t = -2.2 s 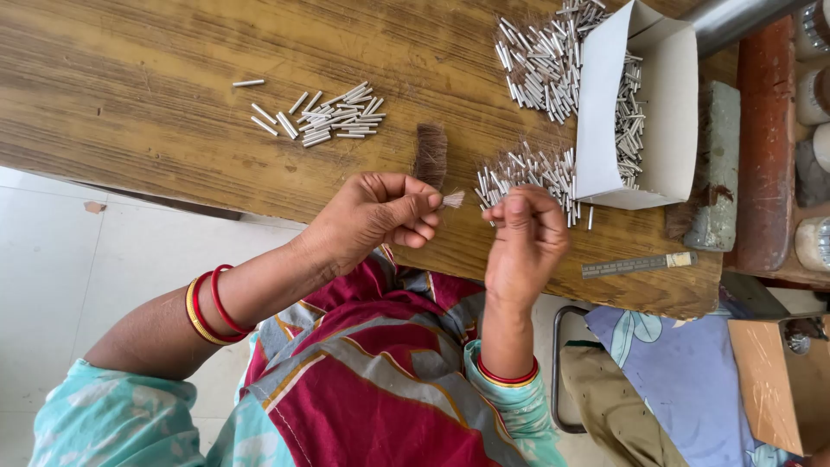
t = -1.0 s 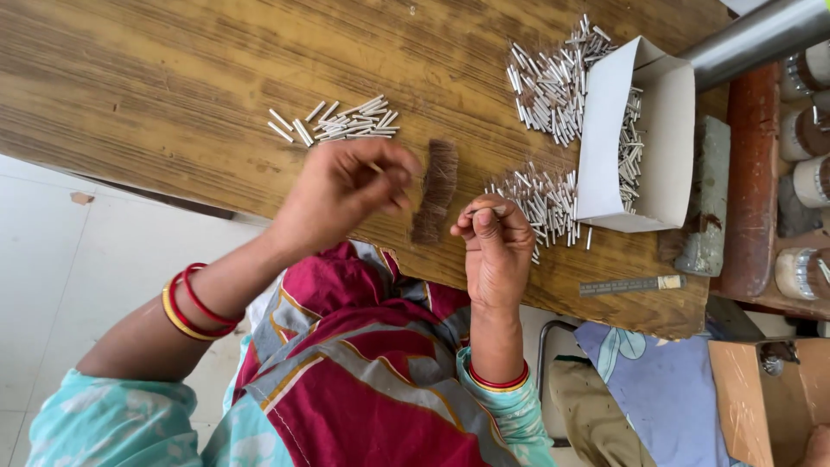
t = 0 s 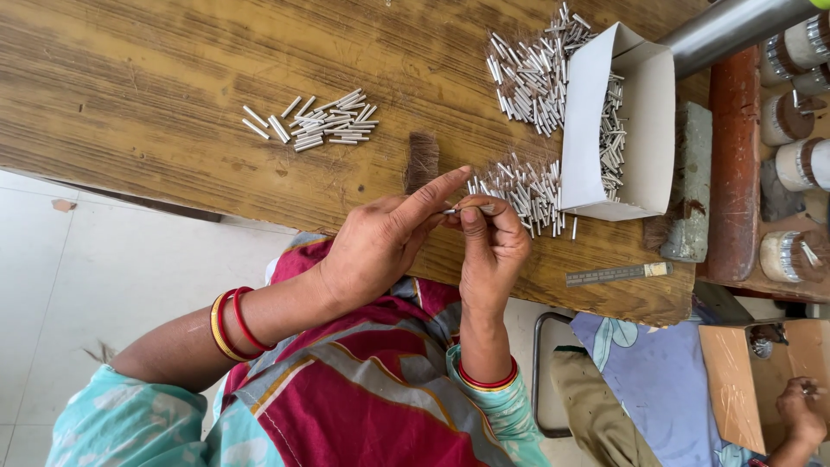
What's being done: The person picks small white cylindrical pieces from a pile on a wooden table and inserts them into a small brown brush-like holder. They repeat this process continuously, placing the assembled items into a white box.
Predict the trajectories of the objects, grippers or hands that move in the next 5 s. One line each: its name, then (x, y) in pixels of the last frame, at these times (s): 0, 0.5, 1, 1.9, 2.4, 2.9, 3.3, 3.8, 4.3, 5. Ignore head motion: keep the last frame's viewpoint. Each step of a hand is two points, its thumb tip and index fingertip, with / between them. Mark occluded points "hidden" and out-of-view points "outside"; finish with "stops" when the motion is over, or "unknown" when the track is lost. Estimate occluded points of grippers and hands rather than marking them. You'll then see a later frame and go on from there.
strip of brown bristles: (421, 163) (421, 163) (421, 163) (421, 163) (421, 163) (426, 199) (422, 193) (427, 179) (425, 200) (426, 183)
tuft of brown bristles: (475, 208) (469, 209) (463, 215) (452, 210) (460, 208) hidden hidden hidden hidden hidden
left hand: (432, 225)/(461, 169) (430, 226)/(458, 173) (416, 233)/(459, 175) (427, 212)/(439, 197) (411, 223)/(469, 179) (415, 174)/(447, 119) (386, 221)/(413, 166) (405, 274)/(425, 213) (369, 164)/(398, 119) (410, 221)/(424, 202)
right hand: (467, 209)/(465, 204) (458, 211)/(457, 204) (448, 217)/(454, 206) (447, 219)/(463, 205) (459, 216)/(488, 206) (515, 192)/(535, 180) (420, 236)/(430, 221) (496, 214)/(488, 180) (532, 191)/(499, 130) (436, 218)/(438, 192)

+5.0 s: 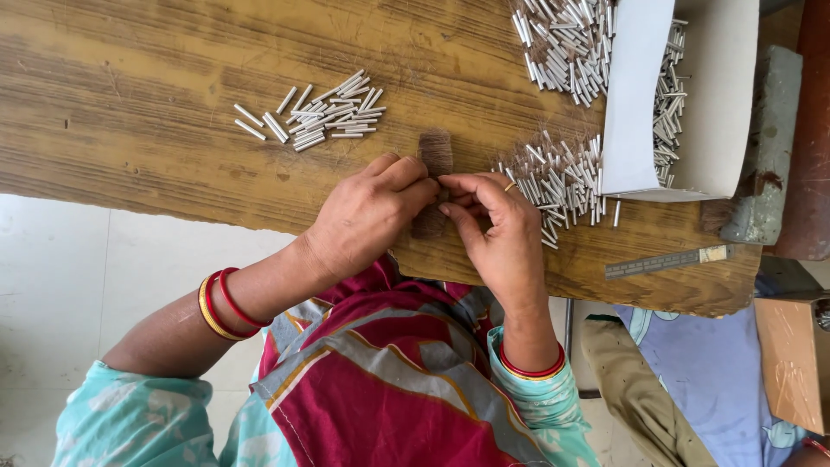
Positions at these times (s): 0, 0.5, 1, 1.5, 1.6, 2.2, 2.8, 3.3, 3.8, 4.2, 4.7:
strip of brown bristles: (434, 169) (436, 169) (420, 155) stops
tuft of brown bristles: hidden hidden (447, 193) (452, 194) (461, 196) (451, 201) (447, 204) (488, 192) stops
small white tube: (287, 100) (287, 100) (287, 100) (287, 100) (287, 100) (287, 100) (287, 100) (372, 147) (455, 193) (454, 198) (446, 200)
left hand: (418, 211)/(433, 189) (425, 218)/(437, 196) (432, 214)/(438, 190) (434, 197)/(446, 206) (435, 196)/(448, 204) (426, 202)/(436, 208) (382, 172)/(386, 161) (331, 89)/(331, 81) (437, 191)/(451, 193) (436, 204)/(452, 184) (430, 212)/(458, 148)
right hand: (448, 207)/(448, 178) (446, 206)/(447, 189) (446, 200)/(447, 179) (456, 200)/(461, 191) (455, 202)/(459, 184) (492, 206)/(494, 201) (442, 206)/(444, 201) (483, 197)/(478, 192) (468, 193)/(472, 189) (480, 192)/(477, 187) (472, 193)/(470, 186)

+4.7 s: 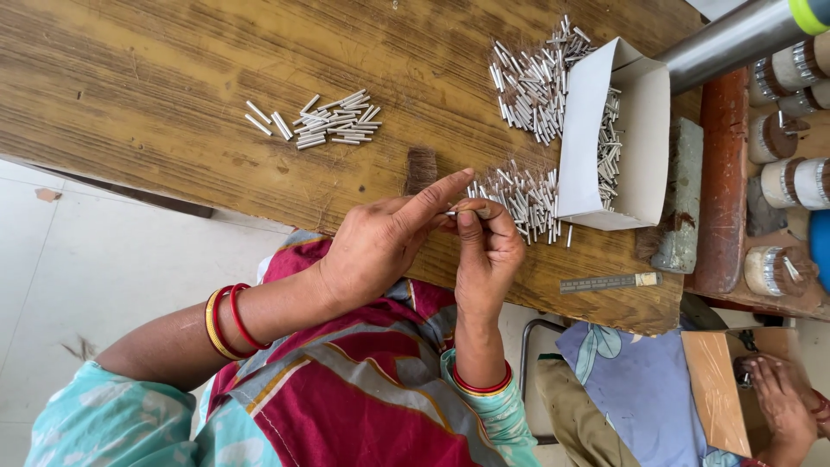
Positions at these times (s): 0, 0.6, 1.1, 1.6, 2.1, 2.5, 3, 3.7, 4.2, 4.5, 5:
strip of brown bristles: (421, 173) (421, 173) (421, 173) (421, 173) (421, 173) (421, 173) (426, 195) (429, 180) (432, 179) (432, 177) (427, 168)
tuft of brown bristles: (475, 211) (465, 219) (466, 213) (448, 211) (454, 213) hidden hidden hidden hidden hidden hidden
left hand: (431, 226)/(462, 171) (415, 233)/(460, 181) (434, 228)/(461, 176) (427, 219)/(460, 189) (422, 218)/(475, 186) (433, 239)/(465, 171) (363, 187)/(392, 135) (407, 230)/(411, 224) (416, 234)/(429, 207) (421, 228)/(430, 203) (431, 218)/(435, 225)
right hand: (465, 214)/(462, 209) (451, 221)/(455, 210) (458, 218)/(459, 203) (448, 224)/(460, 204) (458, 222)/(484, 208) (478, 216)/(510, 207) (536, 214)/(511, 155) (434, 227)/(439, 205) (434, 225)/(438, 209) (433, 227)/(438, 210) (442, 231)/(449, 193)

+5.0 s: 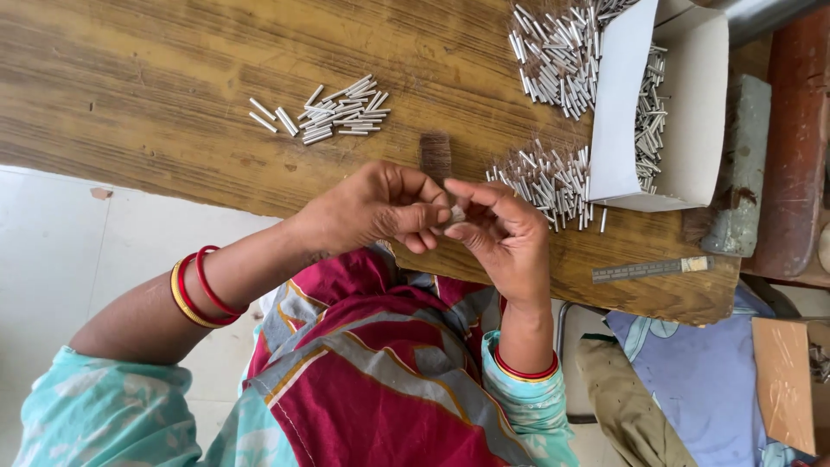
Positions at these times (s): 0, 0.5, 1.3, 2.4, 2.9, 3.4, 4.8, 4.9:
tuft of brown bristles: (456, 213) (452, 212) (461, 210) (489, 202) (483, 200) (484, 200) (474, 201) (464, 199)
small white tube: (314, 95) (314, 95) (314, 95) (462, 209) (456, 205) (447, 207) (452, 211) (455, 209)
left hand: (435, 216)/(441, 222) (432, 208)/(447, 215) (436, 206)/(444, 214) (438, 209)/(455, 205) (445, 214)/(458, 209) (433, 220)/(452, 154) (442, 228)/(446, 144) (431, 212)/(442, 151)
right hand: (448, 228)/(455, 187) (460, 213)/(462, 206) (447, 218)/(452, 199) (478, 207)/(480, 200) (469, 199)/(470, 199) (470, 201)/(467, 196) (465, 208)/(467, 194) (467, 209)/(472, 199)

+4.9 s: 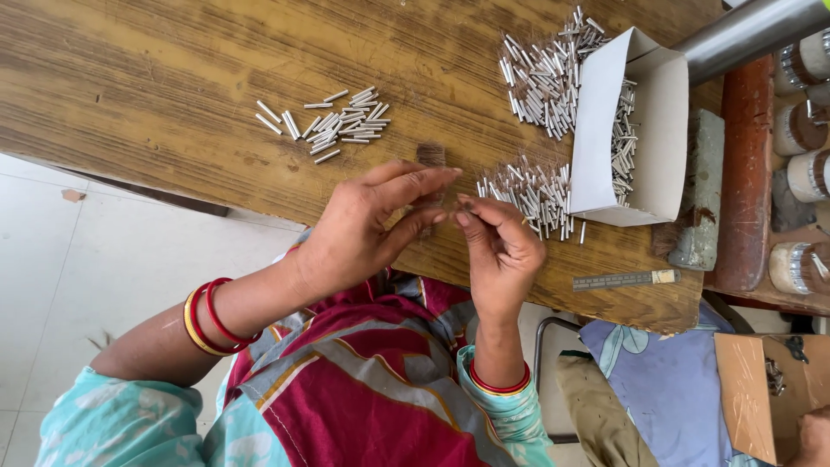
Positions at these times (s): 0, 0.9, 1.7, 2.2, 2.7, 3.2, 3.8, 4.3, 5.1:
tuft of brown bristles: hidden hidden hidden hidden hidden (437, 204) (452, 206) stops
left hand: (434, 213)/(449, 156) (425, 247)/(459, 183) (422, 207)/(405, 143) (426, 197)/(427, 153) (418, 216)/(428, 199) (425, 220)/(436, 200) (429, 198)/(437, 203) (434, 204)/(449, 210) (427, 203)/(435, 210)
right hand: (463, 215)/(468, 206) (502, 207)/(526, 206) (558, 225)/(528, 160) (486, 199)/(489, 154) (438, 212)/(441, 187) (441, 216)/(442, 200) (444, 220)/(455, 179) (456, 208)/(459, 203) (450, 210)/(454, 204)

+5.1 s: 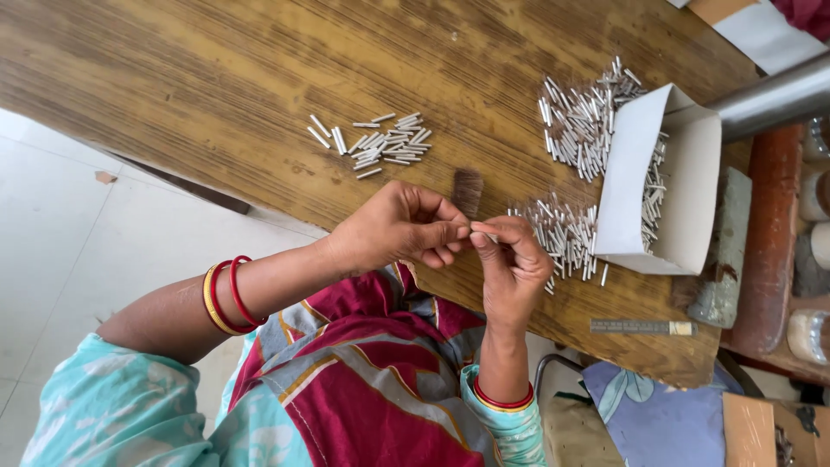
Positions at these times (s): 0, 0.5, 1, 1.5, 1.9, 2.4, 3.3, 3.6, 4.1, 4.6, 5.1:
tuft of brown bristles: (482, 233) (505, 231) (508, 234) (511, 227) (506, 228) (496, 237) (481, 232) (481, 236) hidden hidden hidden
small white tube: (366, 125) (428, 177) (491, 230) (488, 231) (487, 231) (488, 235) (470, 238) (477, 241) hidden hidden hidden
left hand: (454, 224)/(461, 232) (378, 106)/(376, 97) (469, 224)/(481, 230) (468, 242)/(501, 194) (463, 243)/(501, 195) (451, 247)/(502, 200) (460, 234)/(493, 217) (453, 237)/(491, 225) (459, 234)/(473, 166) (420, 191)/(448, 152) (436, 246)/(454, 231)
right hand: (475, 233)/(480, 228) (502, 233)/(497, 227) (500, 236)/(505, 231) (505, 230)/(504, 223) (497, 232)/(496, 225) (480, 237)/(485, 229) (477, 239)/(494, 223) (480, 241)/(506, 229) (531, 224)/(551, 215) (563, 236)/(541, 172) (463, 246)/(470, 221)

